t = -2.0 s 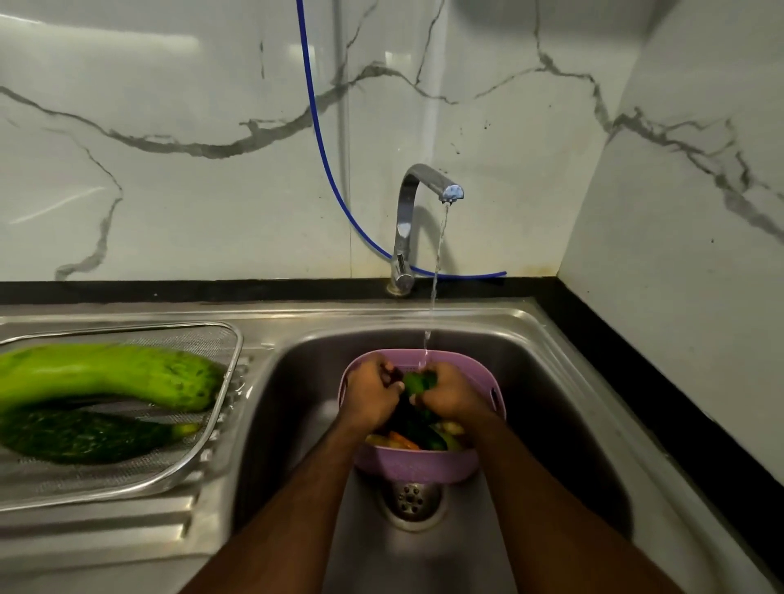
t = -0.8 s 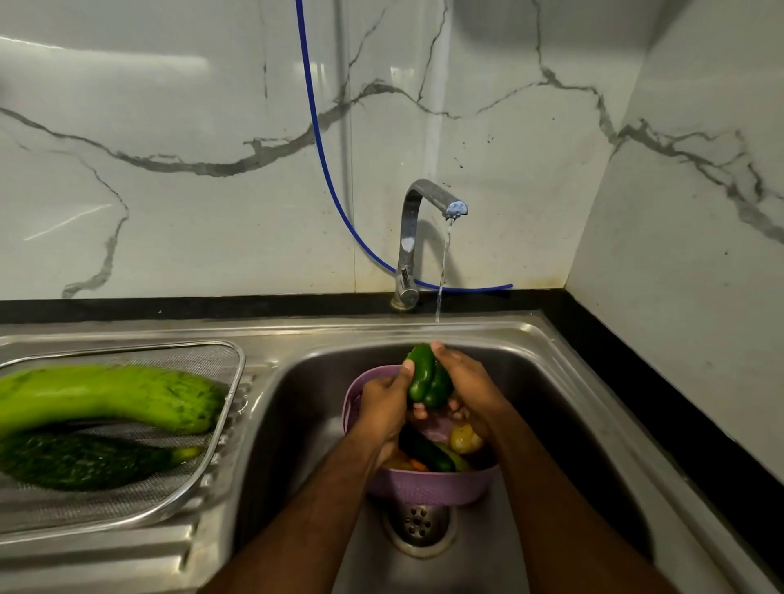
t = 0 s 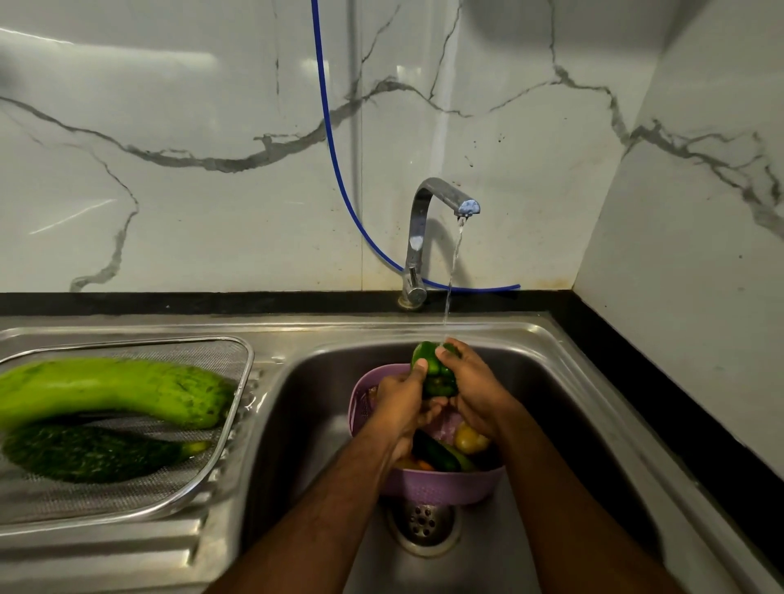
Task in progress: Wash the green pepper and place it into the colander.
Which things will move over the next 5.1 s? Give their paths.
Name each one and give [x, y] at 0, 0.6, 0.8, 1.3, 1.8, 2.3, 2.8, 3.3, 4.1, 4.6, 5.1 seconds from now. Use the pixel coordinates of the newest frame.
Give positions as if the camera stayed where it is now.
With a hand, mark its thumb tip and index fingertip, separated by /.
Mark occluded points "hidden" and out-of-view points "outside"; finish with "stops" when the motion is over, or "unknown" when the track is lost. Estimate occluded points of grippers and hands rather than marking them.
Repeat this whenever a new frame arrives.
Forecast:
green bell pepper: [435, 369] [425, 365] [430, 364] [430, 361] [427, 355] [426, 364] [438, 361] [426, 359] [426, 359] [428, 369] [431, 356]
left hand: [424, 361]/[439, 375] [437, 362]/[433, 366] [439, 367]/[437, 364] [426, 350]/[423, 360] [399, 347]/[410, 346] [411, 348]/[426, 349] [438, 362]/[432, 335] [417, 344]/[425, 342] [396, 353]/[435, 366] [404, 359]/[429, 375] [426, 352]/[422, 343]
right hand: [437, 351]/[437, 341] [429, 355]/[422, 340] [442, 333]/[436, 335] [428, 338]/[422, 336] [433, 335]/[429, 315] [424, 353]/[428, 323] [453, 323]/[439, 342] [424, 342]/[418, 337] [438, 329]/[422, 324] [434, 344]/[426, 328] [451, 325]/[436, 337]

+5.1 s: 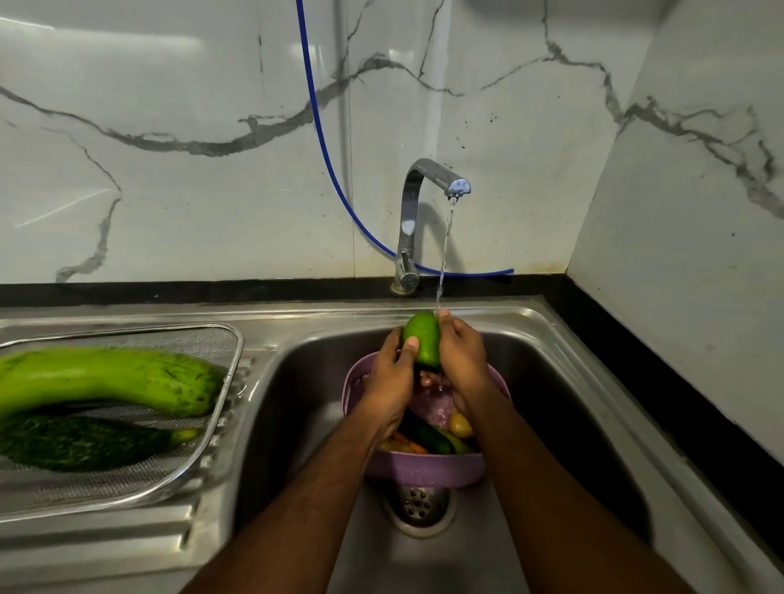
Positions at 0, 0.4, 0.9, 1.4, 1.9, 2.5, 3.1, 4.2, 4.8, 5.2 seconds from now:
green bell pepper: [424, 340] [421, 342] [430, 357] [429, 346] [425, 346] [421, 340] [423, 341] [428, 346] [430, 346] [423, 348]
left hand: [418, 337]/[415, 327] [394, 333]/[421, 348] [411, 339]/[435, 375] [430, 335]/[421, 345] [437, 372]/[415, 328] [429, 364]/[410, 320] [429, 362]/[417, 325] [422, 339]/[421, 321] [439, 355]/[428, 320] [444, 355]/[417, 326]
right hand: [444, 309]/[429, 322] [419, 321]/[419, 302] [438, 321]/[425, 336] [433, 328]/[425, 331] [427, 321]/[425, 330] [420, 329]/[416, 328] [423, 328]/[418, 327] [437, 320]/[430, 329] [440, 310]/[429, 325] [425, 314]/[421, 330]

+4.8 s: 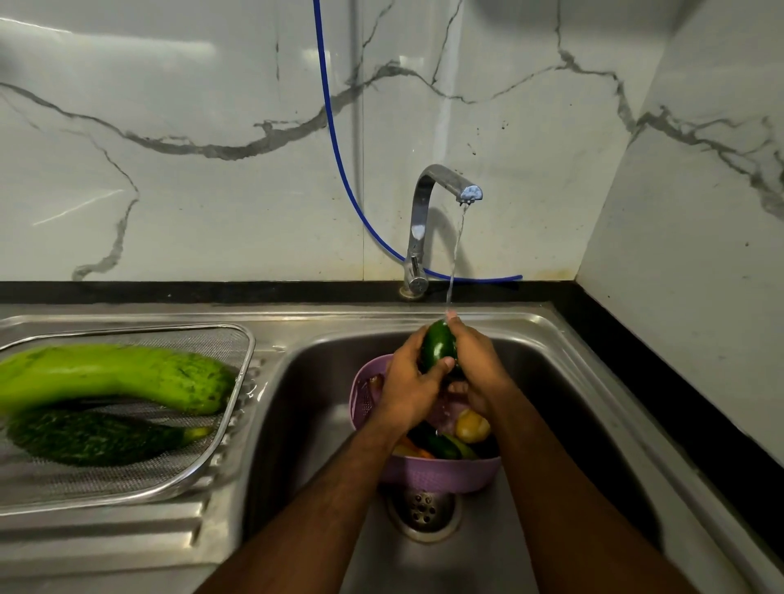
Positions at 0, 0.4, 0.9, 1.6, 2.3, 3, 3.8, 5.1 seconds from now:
left hand: [448, 359]/[437, 324] [453, 360]/[426, 330] [430, 348]/[434, 363] [439, 368]/[423, 331] [425, 335]/[430, 340] [452, 359]/[428, 321] [433, 351]/[432, 329] [440, 355]/[433, 321]
right hand: [449, 315]/[437, 329] [434, 318]/[429, 334] [437, 334]/[436, 321] [450, 313]/[442, 316] [445, 318]/[438, 325] [458, 312]/[441, 324] [429, 340]/[422, 325] [433, 328]/[430, 322]

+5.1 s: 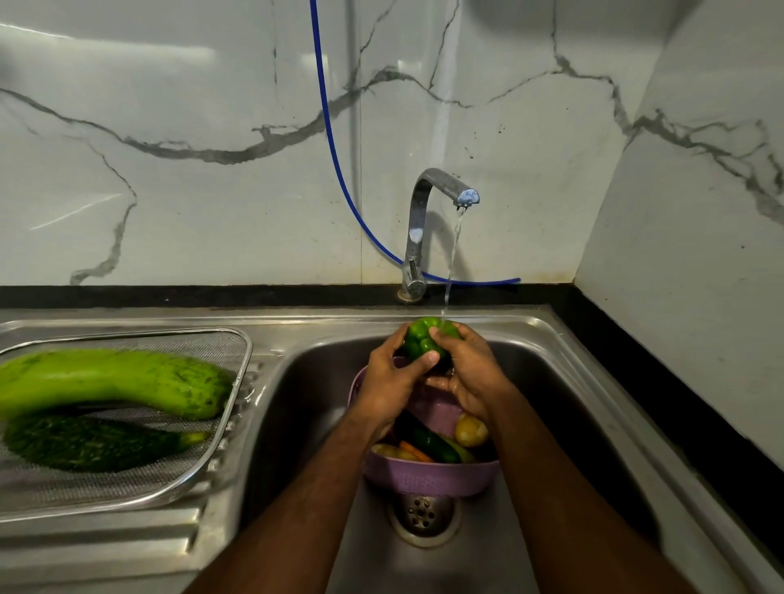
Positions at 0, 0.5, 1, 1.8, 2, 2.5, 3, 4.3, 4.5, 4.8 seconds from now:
left hand: [438, 358]/[431, 325] [444, 349]/[432, 354] [439, 359]/[425, 325] [447, 383]/[426, 337] [442, 377]/[425, 338] [429, 382]/[417, 328] [422, 348]/[430, 337] [431, 354]/[429, 334] [428, 380]/[409, 326] [416, 377]/[410, 338]
right hand: [431, 331]/[428, 325] [455, 327]/[443, 337] [459, 333]/[441, 340] [438, 324]/[428, 325] [429, 327]/[420, 321] [440, 324]/[428, 340] [444, 332]/[433, 330] [445, 315]/[431, 322] [442, 315]/[430, 329] [413, 368]/[431, 324]

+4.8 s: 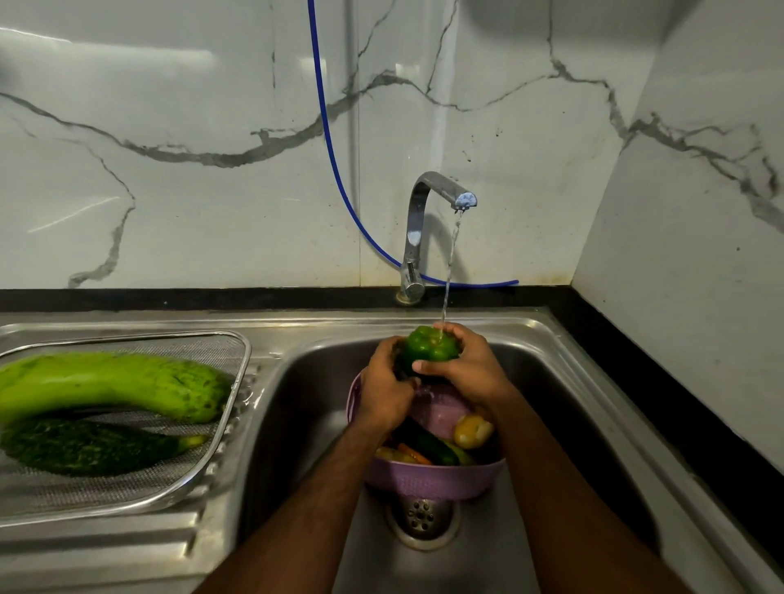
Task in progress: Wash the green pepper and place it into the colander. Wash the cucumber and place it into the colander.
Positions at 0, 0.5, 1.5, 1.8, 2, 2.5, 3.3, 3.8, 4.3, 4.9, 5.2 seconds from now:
green bell pepper: [430, 352] [440, 349] [401, 373] [377, 371] [290, 355] [150, 435] [161, 443] stops
smooth dark green cucumber: [429, 445] [429, 445] [429, 445] [429, 445] [429, 445] [429, 445] [429, 445] [429, 445] [409, 428] [421, 368] [421, 385]
left hand: [415, 380]/[409, 340] [422, 377]/[416, 357] [371, 351]/[370, 331] [250, 375]/[248, 377] [166, 400]/[164, 402] [57, 432]/[94, 425] [324, 323]/[336, 326] [380, 385]/[386, 387] [391, 393]/[398, 395] [420, 386]/[412, 360] [414, 376]/[423, 399]
right hand: [411, 370]/[430, 327] [422, 357]/[441, 322] [401, 389]/[408, 368] [364, 404]/[366, 347] [266, 410]/[297, 336] [97, 502]/[150, 396] [390, 370]/[371, 363] [413, 423]/[418, 418] [414, 435]/[421, 423] [421, 335]/[425, 344] [440, 338]/[420, 342]

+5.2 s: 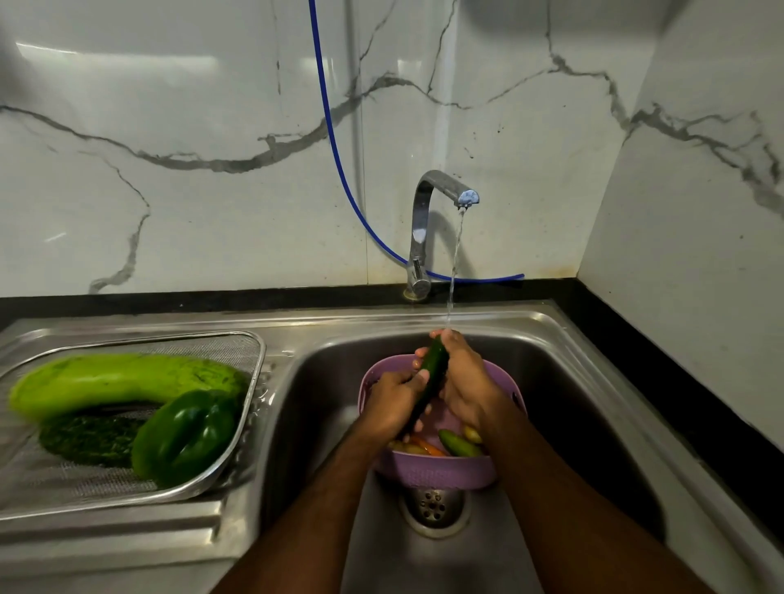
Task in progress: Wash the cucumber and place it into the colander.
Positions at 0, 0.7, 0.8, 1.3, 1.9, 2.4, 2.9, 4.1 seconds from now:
smooth dark green cucumber: [429, 378] [425, 384] [427, 384] [430, 385] [440, 379] [440, 351] [456, 332] [451, 345]
left hand: [422, 371]/[432, 392] [417, 364]/[443, 392] [419, 363]/[444, 393] [422, 364]/[446, 395] [435, 360]/[450, 381] [435, 365]/[441, 368] [450, 352]/[445, 329] [434, 367]/[416, 348]
right hand: [447, 333]/[427, 337] [448, 328]/[427, 329] [449, 328]/[428, 326] [450, 324]/[429, 335] [452, 321]/[438, 324] [439, 323]/[442, 305] [450, 314]/[462, 299] [449, 329]/[473, 333]

